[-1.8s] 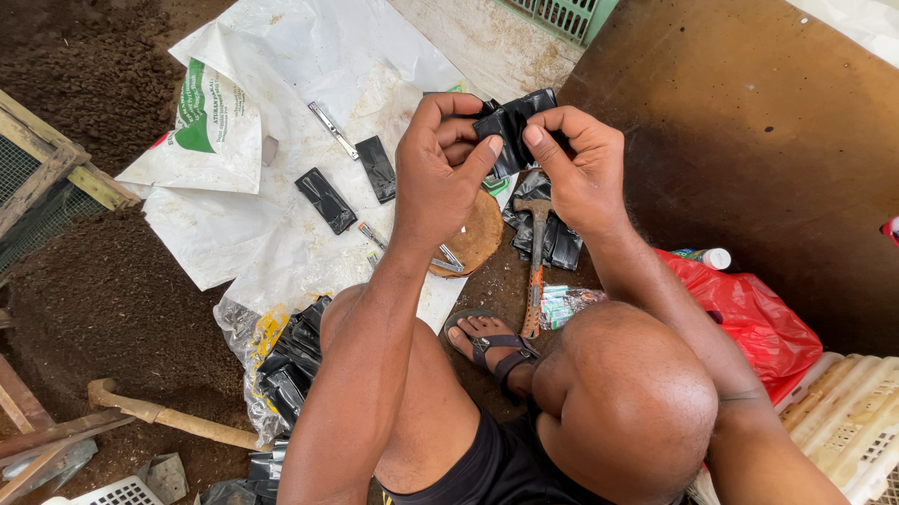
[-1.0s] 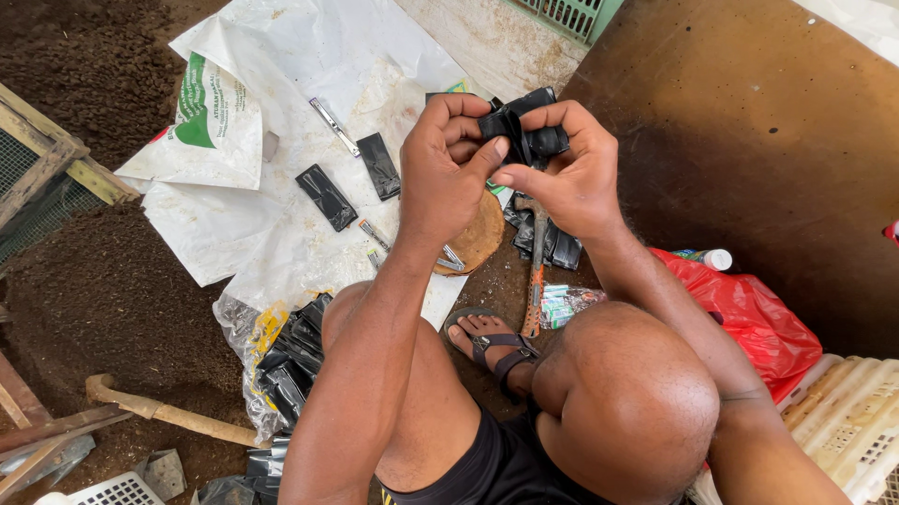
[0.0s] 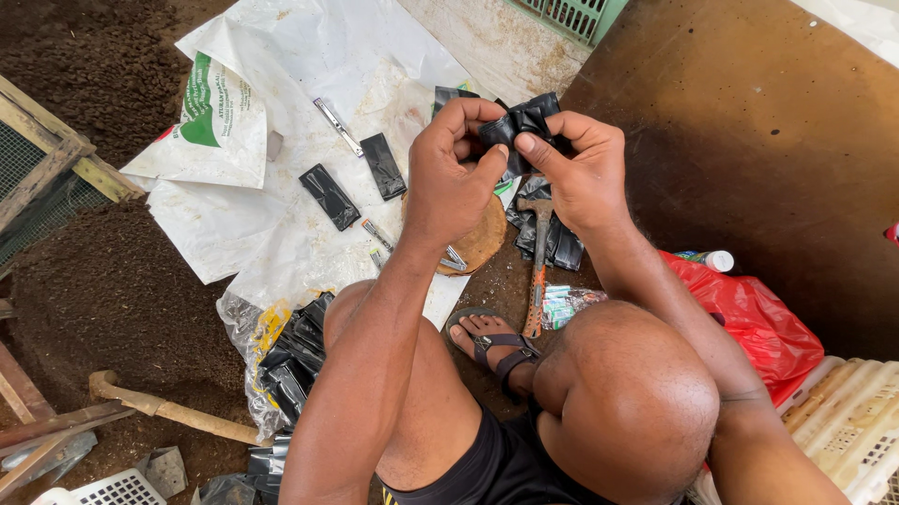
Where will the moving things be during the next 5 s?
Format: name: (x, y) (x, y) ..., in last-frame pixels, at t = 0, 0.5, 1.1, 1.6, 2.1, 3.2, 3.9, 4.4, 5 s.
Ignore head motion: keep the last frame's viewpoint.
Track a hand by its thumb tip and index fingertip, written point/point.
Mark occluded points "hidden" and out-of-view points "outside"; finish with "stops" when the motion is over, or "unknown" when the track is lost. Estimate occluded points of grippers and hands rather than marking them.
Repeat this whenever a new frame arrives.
left hand: (502, 148)/(501, 115) (506, 149)/(501, 115) (506, 147)/(494, 114) (505, 147)/(495, 115) (508, 147)/(498, 114) (510, 148)/(502, 116) (518, 136)/(502, 134) (515, 146)/(503, 141) (517, 141)/(510, 131)
right hand: (520, 140)/(525, 138) (525, 134)/(530, 138) (535, 133)/(558, 91) (545, 149)/(539, 130) (518, 161)/(531, 145) (524, 144)/(531, 140) (533, 140)/(543, 138) (533, 137)/(550, 145) (546, 135)/(539, 129)

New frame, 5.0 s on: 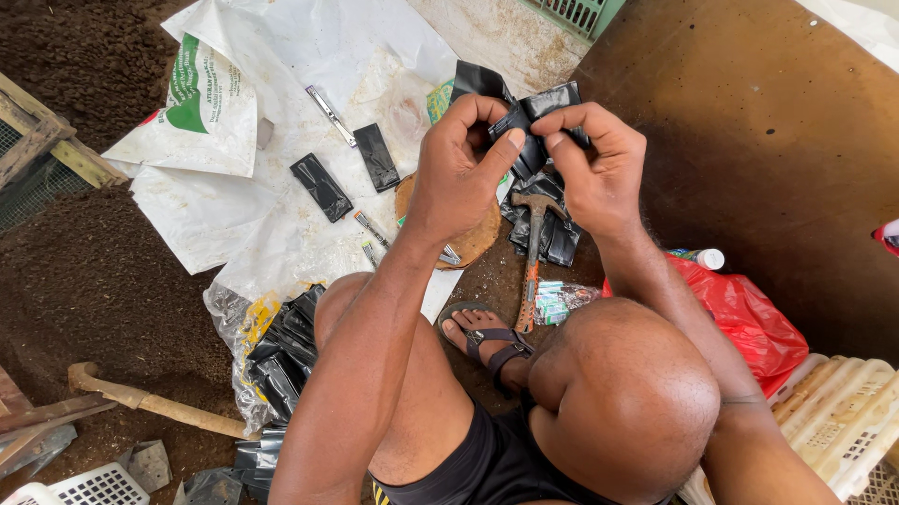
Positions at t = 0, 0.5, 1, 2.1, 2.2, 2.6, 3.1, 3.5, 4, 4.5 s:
left hand: (519, 136)/(512, 126) (526, 142)/(516, 123) (515, 134)/(509, 129) (521, 149)/(513, 140) (522, 155)/(516, 148) (521, 143)/(512, 138) (519, 142)/(511, 134) (516, 143)/(511, 135) (509, 148)/(504, 138) (513, 149)/(507, 138)
right hand: (548, 131)/(541, 125) (545, 130)/(546, 134) (525, 155)/(542, 133) (537, 130)/(550, 138) (543, 119)/(557, 132) (548, 133)/(542, 126) (548, 128)/(547, 135) (538, 132)/(542, 136) stops

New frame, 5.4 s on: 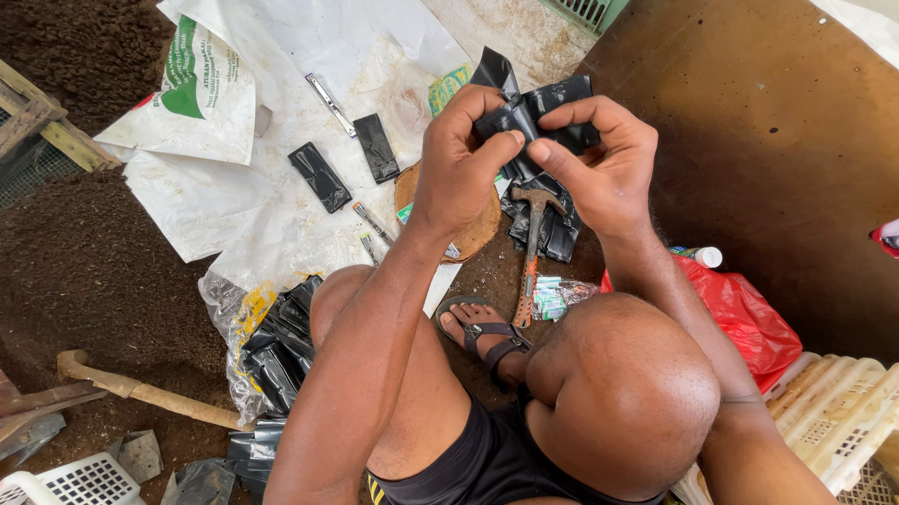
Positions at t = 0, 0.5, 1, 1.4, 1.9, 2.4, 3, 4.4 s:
left hand: (514, 135)/(508, 131) (528, 129)/(528, 117) (526, 126)/(524, 125) (517, 127)/(522, 124) (536, 141)/(524, 129) (527, 143)/(523, 131) (527, 136)/(524, 128) (539, 136)/(526, 134)
right hand: (538, 148)/(553, 131) (565, 119)/(559, 123) (539, 139)/(550, 124) (541, 132)/(551, 126) (544, 129)/(555, 131) (548, 121)/(559, 117) (578, 115)/(571, 123) (549, 126)/(554, 128)

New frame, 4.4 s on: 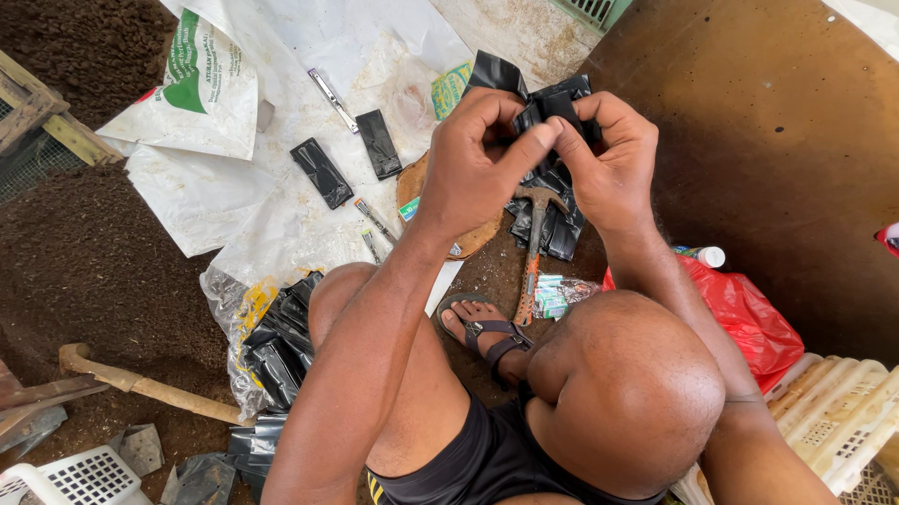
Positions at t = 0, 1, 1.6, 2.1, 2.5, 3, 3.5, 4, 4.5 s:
folded black plastic polybags: (544, 111) (542, 121) (543, 114) (541, 115) (539, 115) (537, 113) (541, 116) (528, 111) (524, 112)
left hand: (542, 134)/(529, 132) (531, 143)/(524, 131) (532, 129)/(528, 121) (527, 129)/(523, 122) (526, 131)/(519, 127) (534, 138)/(522, 139) (526, 139)/(520, 126) (511, 138)/(507, 134) (513, 134)/(512, 126)
right hand: (552, 123)/(557, 126) (552, 122)/(568, 129) (554, 134)/(561, 124) (544, 144)/(555, 122) (545, 126)/(555, 123) (542, 127)/(554, 127) (551, 122)/(574, 82) (529, 141)/(539, 126) (542, 122)/(540, 123)

